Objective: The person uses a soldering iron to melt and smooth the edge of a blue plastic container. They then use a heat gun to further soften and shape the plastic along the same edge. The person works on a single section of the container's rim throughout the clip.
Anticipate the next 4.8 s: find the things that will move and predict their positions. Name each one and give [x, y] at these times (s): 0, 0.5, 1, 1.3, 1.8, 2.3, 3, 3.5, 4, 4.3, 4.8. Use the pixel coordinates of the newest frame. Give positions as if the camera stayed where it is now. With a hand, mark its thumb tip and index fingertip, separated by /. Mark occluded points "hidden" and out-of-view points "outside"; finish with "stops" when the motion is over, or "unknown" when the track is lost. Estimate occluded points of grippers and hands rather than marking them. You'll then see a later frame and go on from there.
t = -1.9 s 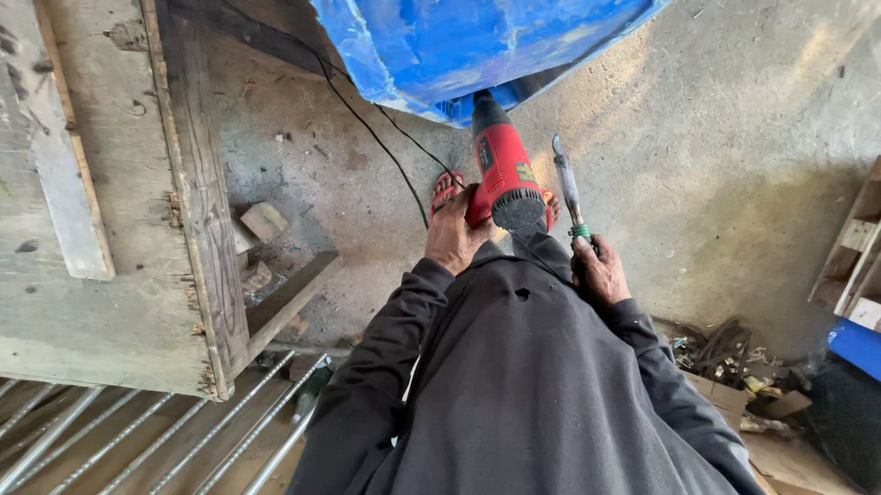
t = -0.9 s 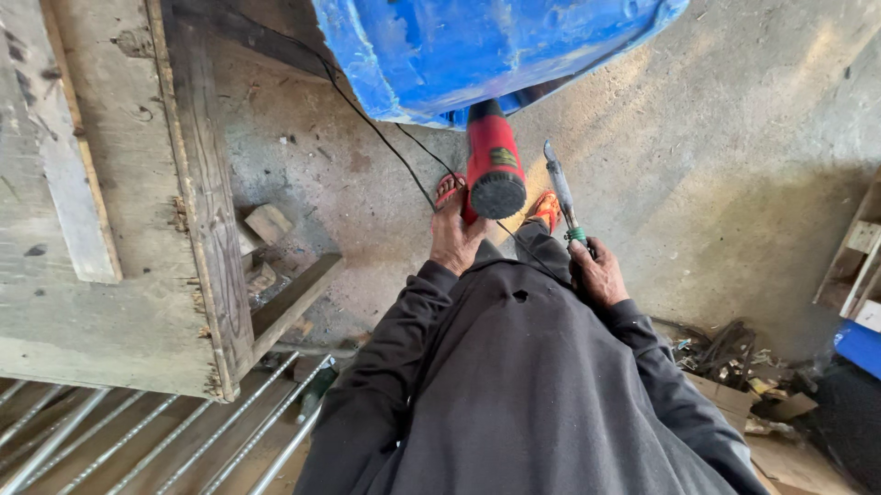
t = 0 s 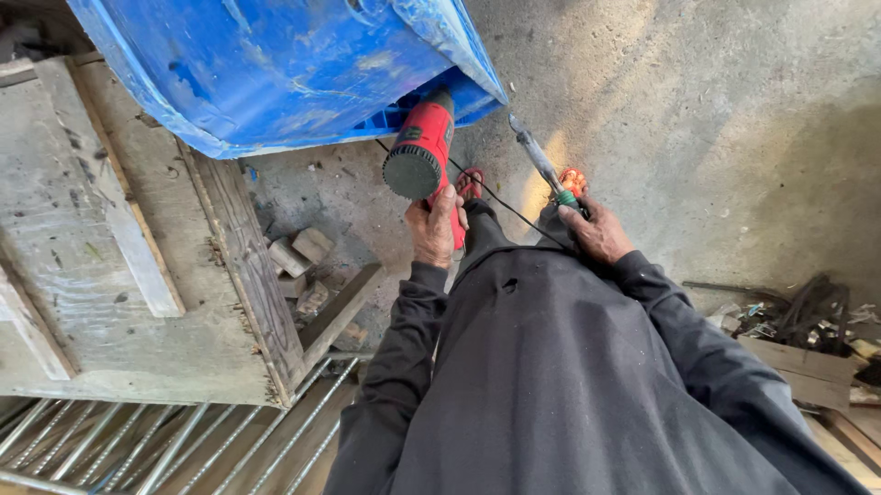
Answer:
red heat gun: [423, 151] [428, 158] [434, 161] [435, 161] [444, 171] [440, 191] [426, 191] [426, 187] [431, 177] stops
green-handled soldering iron: [555, 183] [545, 177] [542, 174] [541, 172] [538, 173] [508, 184] [491, 179] [487, 173] [486, 161] [483, 153] [485, 149]
left hand: [448, 189]/[453, 194] [452, 199]/[453, 201] [457, 202]/[459, 205] [459, 202]/[463, 211] [465, 213]/[469, 224] [450, 249]/[444, 239] [435, 247]/[416, 218] [436, 242]/[419, 212] [442, 237]/[441, 235] [439, 235]/[441, 227] [444, 234]/[438, 220]
right hand: [563, 210]/[566, 210] [554, 203]/[560, 198] [551, 199]/[558, 196] [550, 198]/[556, 196] [551, 202]/[555, 184] [516, 214]/[522, 189] [497, 205]/[501, 182] [490, 202]/[501, 169] [489, 189]/[503, 158] [488, 180]/[504, 148] [489, 175]/[504, 144]

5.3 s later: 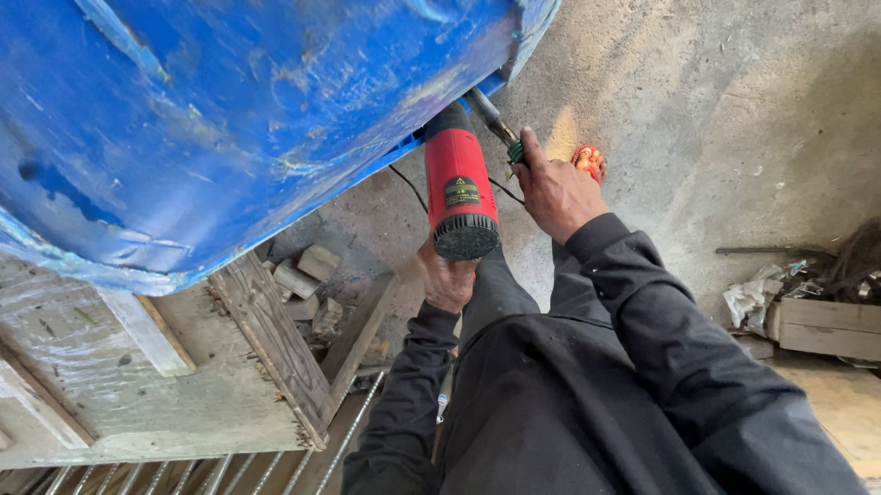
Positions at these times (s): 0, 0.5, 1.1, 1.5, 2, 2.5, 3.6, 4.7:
red heat gun: [457, 186] [458, 186] [456, 196] [455, 196] [454, 198] [456, 202] [444, 205] [448, 188]
green-handled soldering iron: [509, 142] [507, 129] [513, 164] [514, 165] [517, 167] [517, 174] [513, 179] [521, 180]
left hand: [479, 249]/[468, 228] [483, 252]/[468, 229] [477, 266]/[471, 246] [472, 267]/[462, 253] [471, 269]/[463, 258] [473, 269]/[465, 253] [458, 276]/[462, 264] [459, 260]/[460, 248]
right hand: [517, 170]/[532, 128] [515, 155]/[528, 115] [521, 197]/[534, 157] [519, 199]/[534, 158] [523, 197]/[534, 158] [520, 207]/[534, 167] [522, 213]/[529, 175] [528, 212]/[537, 175]

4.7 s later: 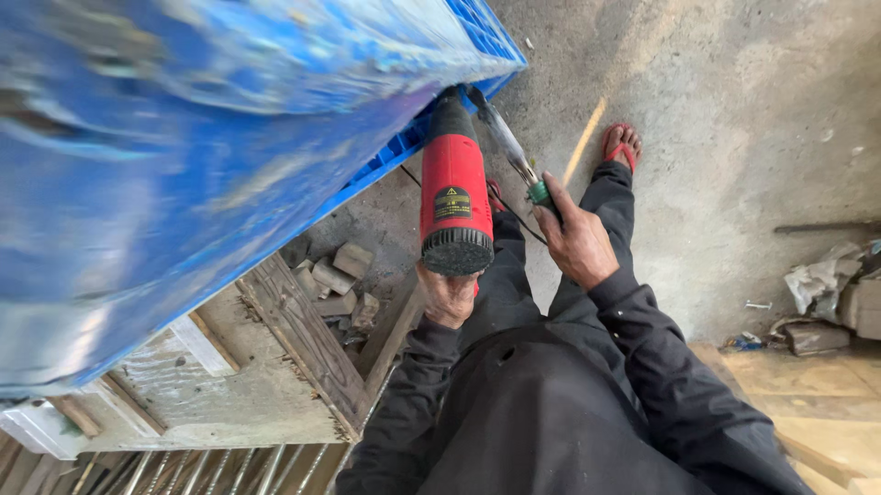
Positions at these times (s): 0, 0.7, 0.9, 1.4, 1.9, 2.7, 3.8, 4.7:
red heat gun: [454, 193] [458, 183] [455, 162] [478, 138] [500, 136] [505, 128] [507, 118] [503, 118]
green-handled soldering iron: [530, 179] [582, 201] [591, 206] [629, 179] [638, 177] [636, 182] [626, 178] [623, 178]
left hand: [472, 264]/[468, 255] [485, 228]/[485, 228] [483, 212]/[484, 214] [507, 197]/[482, 174] [525, 198]/[486, 172] [523, 186]/[485, 162] [518, 171]/[481, 149] [515, 171]/[479, 148]
right hand: [539, 213]/[547, 173] [594, 237]/[601, 199] [596, 249]/[609, 214] [648, 228]/[656, 197] [663, 219]/[668, 184] [651, 223]/[659, 196] [642, 218]/[648, 192] [639, 219]/[647, 192]

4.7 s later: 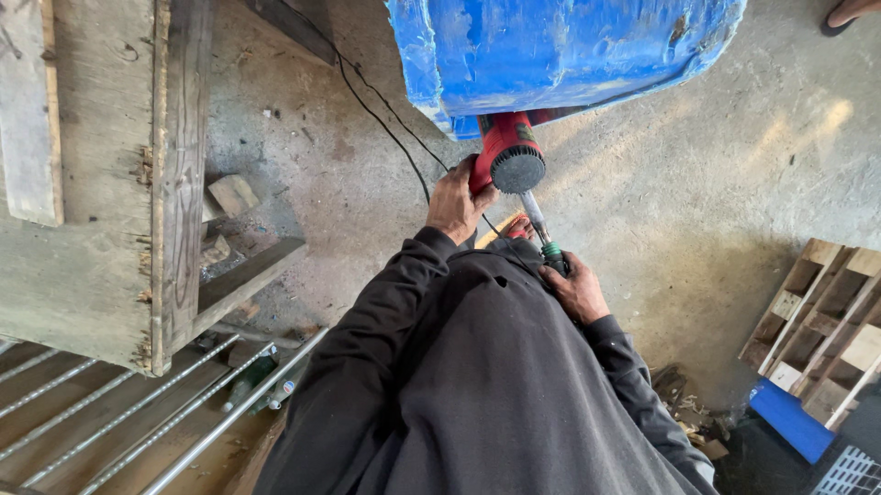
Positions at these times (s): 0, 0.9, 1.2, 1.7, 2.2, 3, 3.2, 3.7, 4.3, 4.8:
red heat gun: [509, 148] [510, 149] [506, 148] [508, 165] [506, 164] [506, 161] [505, 161] [505, 162] [501, 173] [500, 184]
left hand: [496, 188]/[480, 158] [496, 187]/[482, 161] [494, 187]/[480, 162] [492, 203]/[474, 175] [491, 204]/[473, 176] [490, 203]/[475, 174] [490, 204]/[474, 174] [491, 204]/[475, 174] [487, 218]/[467, 182] [486, 234]/[469, 195]

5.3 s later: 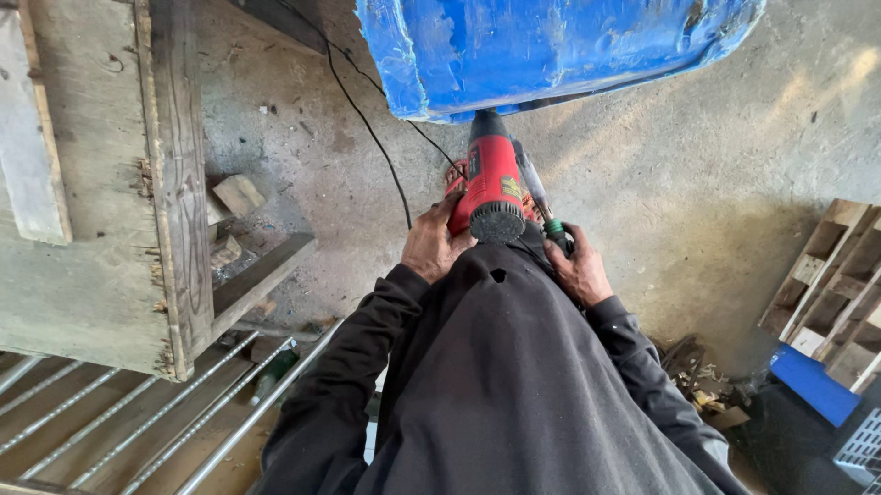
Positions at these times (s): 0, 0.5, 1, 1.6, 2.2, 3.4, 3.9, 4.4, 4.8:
red heat gun: [491, 180] [477, 173] [472, 169] [473, 160] [472, 157] [472, 160] [472, 166] stops
green-handled soldering iron: [546, 216] [521, 175] [520, 147] [518, 128] [520, 121] [523, 125] [525, 132] stops
left hand: [478, 237]/[462, 191] [471, 227]/[448, 185] [465, 225]/[447, 179] [474, 214]/[451, 173] [472, 210]/[451, 176] [470, 210]/[450, 174] [469, 222]/[448, 182] stops
right hand: [548, 244]/[562, 225] [531, 200]/[536, 177] [527, 167]/[535, 137] [519, 145]/[531, 111] [520, 135]/[529, 118] [524, 143]/[539, 115] [530, 148]/[539, 130] [533, 162]/[538, 144] [531, 154]/[543, 127]

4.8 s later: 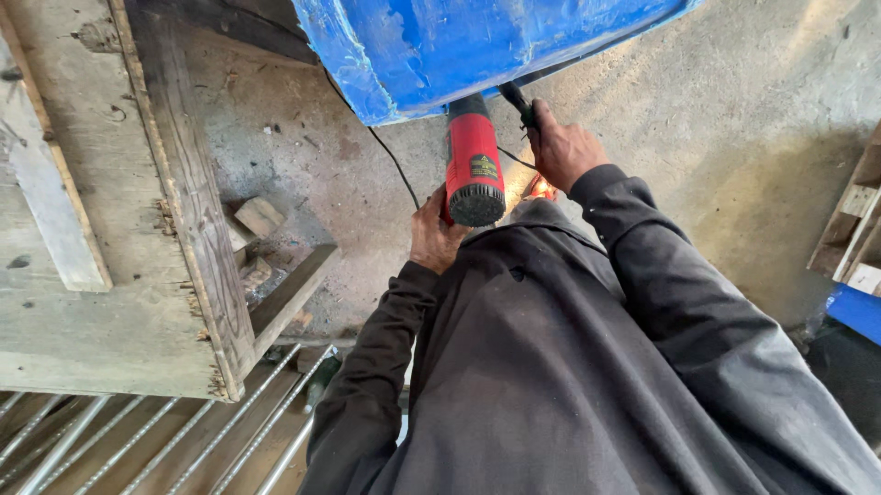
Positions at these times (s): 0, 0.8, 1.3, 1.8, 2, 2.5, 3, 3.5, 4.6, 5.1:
red heat gun: [474, 161] [469, 169] [466, 169] [462, 173] [461, 173] [463, 176] [460, 176] [467, 174] [479, 127] [494, 113]
green-handled soldering iron: [526, 114] [524, 135] [519, 147] [515, 155] [513, 162] [517, 171] [511, 175] [509, 173] [531, 175] [555, 184]
left hand: [480, 217]/[453, 180] [475, 227]/[448, 187] [467, 230]/[445, 185] [459, 233]/[441, 188] [456, 234]/[438, 190] [456, 237]/[439, 194] [454, 236]/[435, 193] [458, 236]/[441, 192] [482, 176]/[456, 139] [492, 155]/[469, 123]
right hand: [533, 131]/[542, 101] [535, 158]/[541, 126] [527, 173]/[537, 139] [522, 182]/[531, 150] [517, 193]/[529, 160] [520, 204]/[534, 172] [516, 207]/[526, 173] [510, 206]/[525, 173] [539, 206]/[547, 173] [567, 217]/[573, 192]

